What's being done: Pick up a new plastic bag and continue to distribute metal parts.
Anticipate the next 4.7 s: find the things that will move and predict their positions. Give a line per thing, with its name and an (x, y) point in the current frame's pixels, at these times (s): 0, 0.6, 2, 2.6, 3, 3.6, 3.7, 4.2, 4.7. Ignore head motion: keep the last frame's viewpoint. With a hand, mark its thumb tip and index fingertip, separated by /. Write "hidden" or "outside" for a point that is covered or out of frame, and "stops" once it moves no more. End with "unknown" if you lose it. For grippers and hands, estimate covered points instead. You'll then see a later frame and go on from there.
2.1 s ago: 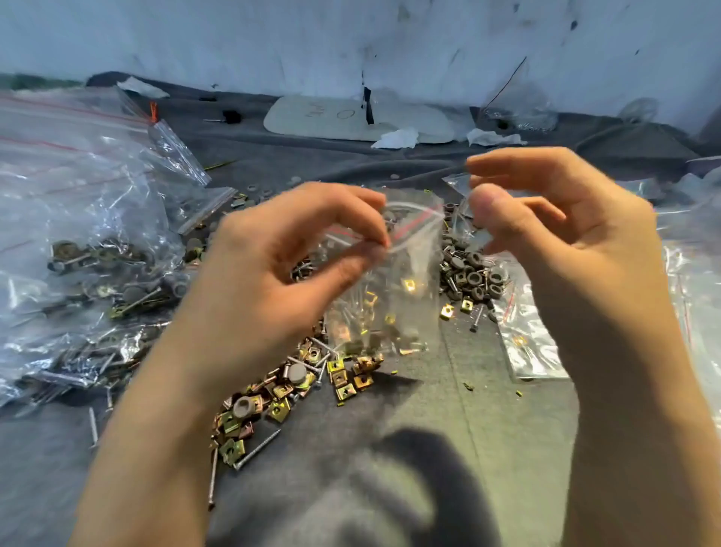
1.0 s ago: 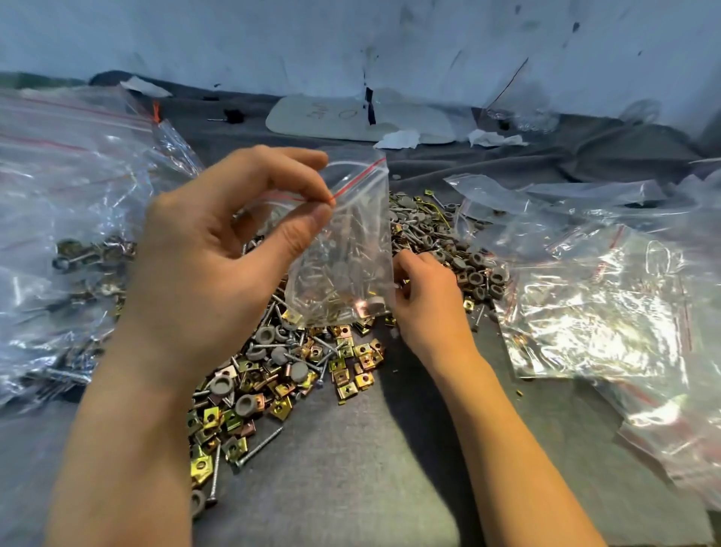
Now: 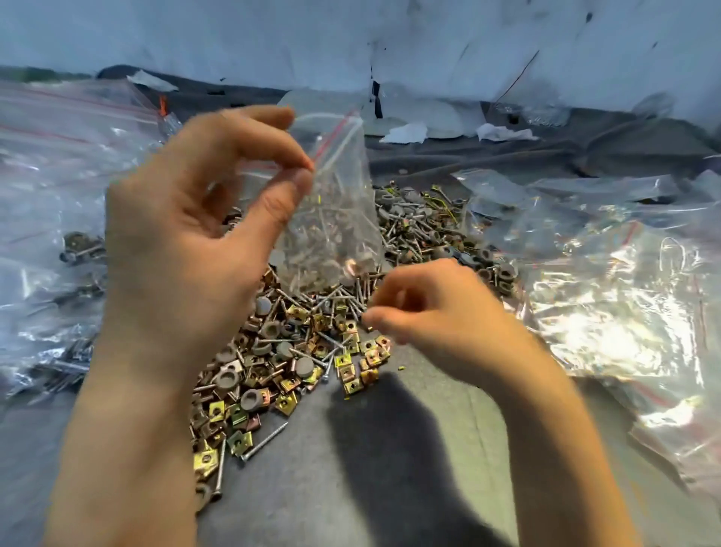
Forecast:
clear zip bag with red stripe: (324, 209) (323, 227) (387, 277) (398, 275) (395, 276) (411, 290) (410, 289) (408, 290) (413, 303)
gray plastic cap: (303, 365) hidden (465, 210) hidden hidden hidden hidden hidden hidden
left hand: (314, 174)/(308, 158) (316, 193)/(320, 178) (399, 256)/(410, 244) (407, 257)/(419, 238) (398, 254)/(407, 242) (424, 266)/(432, 256) (423, 265)/(429, 253) (421, 268)/(430, 256) (442, 280)/(431, 274)
right hand: (355, 311)/(364, 320) (310, 338)/(310, 340) (472, 203)/(463, 203) (492, 276)/(482, 269) (489, 281)/(488, 271) (539, 174)/(552, 145) (524, 218)/(522, 201) (488, 239)/(496, 229) (447, 220)/(441, 219)

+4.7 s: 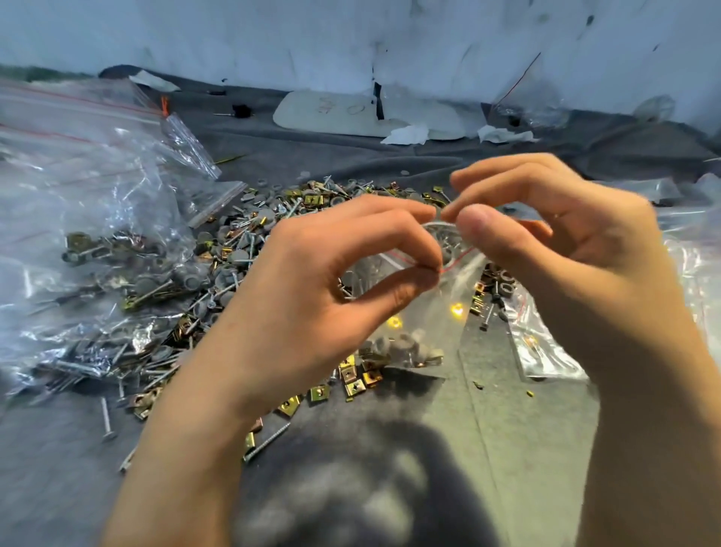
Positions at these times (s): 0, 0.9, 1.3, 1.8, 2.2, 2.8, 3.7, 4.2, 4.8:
clear zip bag with red stripe: (417, 305) (416, 307) (414, 309) (413, 314) (414, 317) (413, 319) (414, 322) (415, 314) (411, 314)
left hand: (446, 281)/(435, 275) (384, 242)/(385, 158) (398, 248)/(392, 131) (416, 253)/(413, 138) (428, 260)/(428, 150) (425, 263)/(429, 152) (427, 270)/(432, 158) (414, 264)/(411, 143) (387, 265)/(391, 219)
right hand: (452, 222)/(446, 221) (472, 276)/(494, 242) (450, 278)/(457, 230) (436, 275)/(449, 273) (417, 271)/(422, 269) (411, 273)/(419, 273) (431, 283)/(444, 285) (443, 281)/(464, 283) (482, 275)/(481, 275)

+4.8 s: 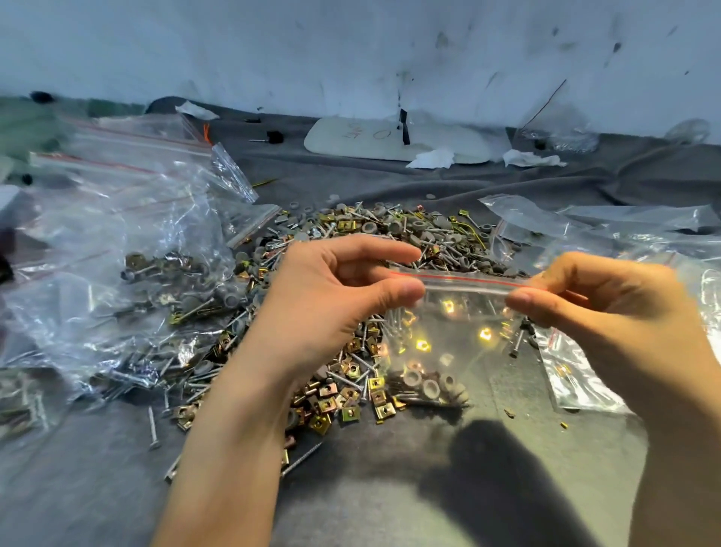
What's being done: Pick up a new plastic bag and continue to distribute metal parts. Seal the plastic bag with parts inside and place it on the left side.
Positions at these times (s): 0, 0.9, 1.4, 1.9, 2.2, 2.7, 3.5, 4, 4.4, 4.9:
clear zip bag with red stripe: (445, 342) (439, 315) (170, 171) (199, 205) (199, 205) (199, 205) hidden hidden hidden hidden
clear zip bag with red stripe: (580, 361) (580, 361) (580, 361) (580, 361) (601, 328) (604, 275) (500, 304) (496, 307) (519, 311) hidden
left hand: (423, 293)/(427, 250) (407, 275)/(407, 214) (218, 213)/(189, 191) (400, 245)/(426, 234) (418, 279)/(444, 270) (444, 282)/(433, 216) (445, 322)/(445, 281) (458, 335)/(455, 284) (427, 313)/(446, 274) (488, 319)/(446, 337)
right hand: (517, 307)/(514, 305) (470, 283)/(434, 296) (544, 243)/(513, 255) (516, 304)/(524, 319) (533, 299)/(539, 336) (517, 272)/(545, 239) (429, 293)/(440, 321) (434, 308)/(438, 332) (473, 306)/(485, 342) (486, 271)/(495, 309)

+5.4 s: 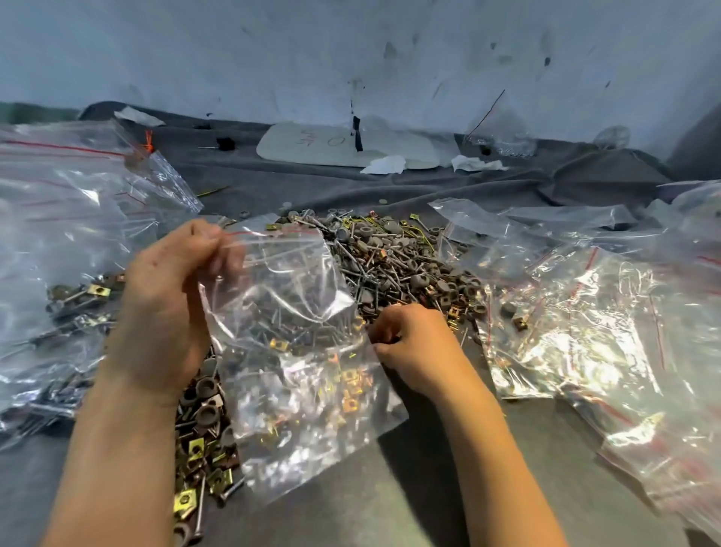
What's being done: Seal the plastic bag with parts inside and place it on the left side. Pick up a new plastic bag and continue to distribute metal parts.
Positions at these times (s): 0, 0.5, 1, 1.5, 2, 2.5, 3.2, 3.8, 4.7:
clear zip bag with red stripe: (299, 361) (341, 432) (401, 410) (394, 379) (362, 347) (366, 343) (388, 335) (394, 325) (377, 294)
brass square clip nut: (380, 327) (390, 300) (385, 293) (418, 357) (400, 398) (406, 391) (418, 357) (423, 387) hidden
brass square clip nut: (432, 334) (432, 334) (432, 334) (432, 334) (427, 313) (420, 285) (434, 255) hidden hidden
brass square clip nut: hidden hidden hidden (451, 333) (451, 333) (451, 333) (451, 333) (451, 333) (434, 345)
left hand: (226, 226)/(215, 269) (364, 344)/(334, 361) (381, 330)/(367, 346) (349, 298)/(360, 307) (314, 294)/(322, 304) (329, 302)/(334, 313) (366, 311)/(371, 325) (370, 292)/(375, 299) (334, 267)/(351, 272)
right hand: (364, 345)/(362, 338) (386, 304)/(382, 294) (389, 305)/(391, 292) (431, 278)/(426, 282) (423, 321)/(421, 316) (424, 291)/(435, 265) (435, 253)/(452, 234) (505, 233)/(497, 213) (444, 334)/(431, 330)

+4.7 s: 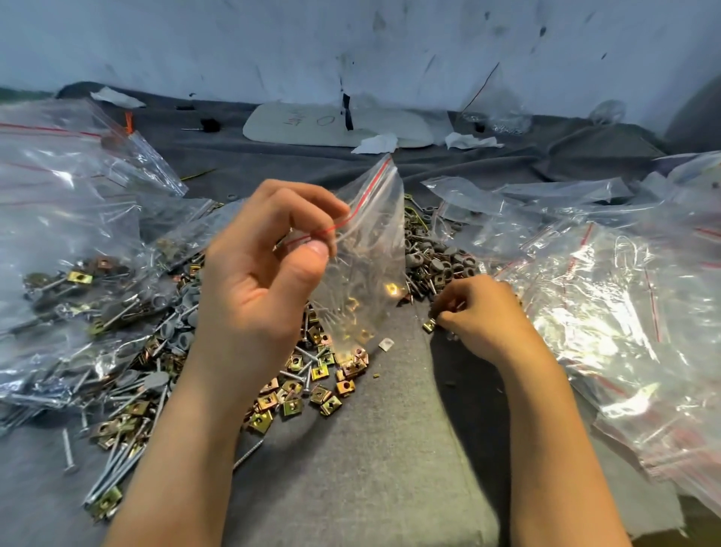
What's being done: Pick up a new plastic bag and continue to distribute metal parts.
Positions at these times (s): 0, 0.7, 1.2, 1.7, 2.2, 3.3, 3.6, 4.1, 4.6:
clear zip bag with red stripe: (360, 259) (408, 287) (376, 240) (355, 245) (399, 297) (374, 285) (390, 301) (386, 302) (374, 288)
brass square clip nut: (429, 325) (430, 206) hidden hidden hidden hidden hidden hidden hidden
brass square clip nut: (392, 290) (392, 290) (392, 290) (392, 290) (409, 213) hidden hidden hidden hidden
left hand: (321, 242)/(338, 247) (363, 282)/(372, 297) (324, 243)/(341, 251) (283, 233)/(304, 246) (341, 269)/(351, 292) (314, 261)/(325, 285) (341, 277)/(347, 298) (344, 278)/(350, 300) (322, 267)/(331, 287)
right hand: (439, 313)/(426, 310) (424, 204)/(448, 177) (408, 273)/(400, 263) (408, 289)/(400, 286) (415, 198)/(424, 183) (409, 286)/(412, 279) (430, 203)/(439, 181) (452, 249)/(417, 256) (462, 244)/(433, 226)

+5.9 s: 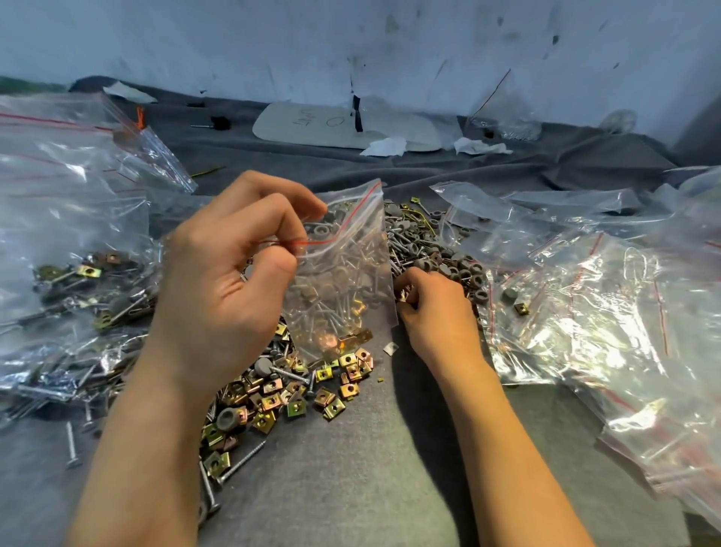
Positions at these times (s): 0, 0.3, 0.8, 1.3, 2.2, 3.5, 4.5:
clear zip bag with red stripe: (338, 276) (345, 275) (400, 310) (376, 284) (399, 304) (390, 302) (307, 259)
long silver screw: hidden hidden hidden hidden hidden (390, 235) (299, 333)
left hand: (282, 242)/(296, 267) (291, 246)/(304, 265) (368, 278)/(369, 288) (335, 254)/(340, 271) (360, 284)/(359, 298) (344, 280)/(350, 297) (264, 231)/(277, 250)
right hand: (403, 298)/(394, 283) (399, 297)/(404, 291) (413, 219)/(414, 204) (444, 340)/(460, 335) (445, 199)/(446, 173) (408, 234)/(401, 221) (345, 314)/(341, 311)

